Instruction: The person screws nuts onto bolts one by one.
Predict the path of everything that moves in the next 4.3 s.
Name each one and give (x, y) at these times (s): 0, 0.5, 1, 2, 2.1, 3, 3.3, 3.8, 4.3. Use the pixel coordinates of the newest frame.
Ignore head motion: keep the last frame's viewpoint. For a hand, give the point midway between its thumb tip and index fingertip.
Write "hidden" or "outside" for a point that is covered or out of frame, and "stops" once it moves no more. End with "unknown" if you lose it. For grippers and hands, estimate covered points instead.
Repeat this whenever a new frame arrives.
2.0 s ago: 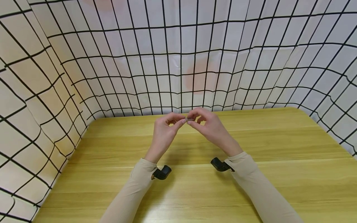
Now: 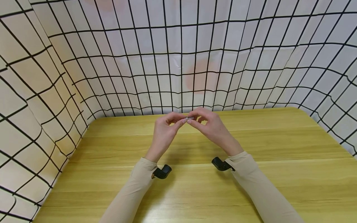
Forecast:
small metal bolt: (190, 118) (190, 117) (190, 118) (187, 118) (188, 118) (187, 120) (186, 120) (185, 121) (185, 125)
small metal nut: (187, 118) (187, 118) (187, 118) (187, 118) (186, 118) (184, 120) (184, 120) (183, 121) (183, 125)
left hand: (193, 119) (192, 118) (193, 118) (193, 118) (193, 118) (191, 120) (190, 119) (190, 121) (189, 125)

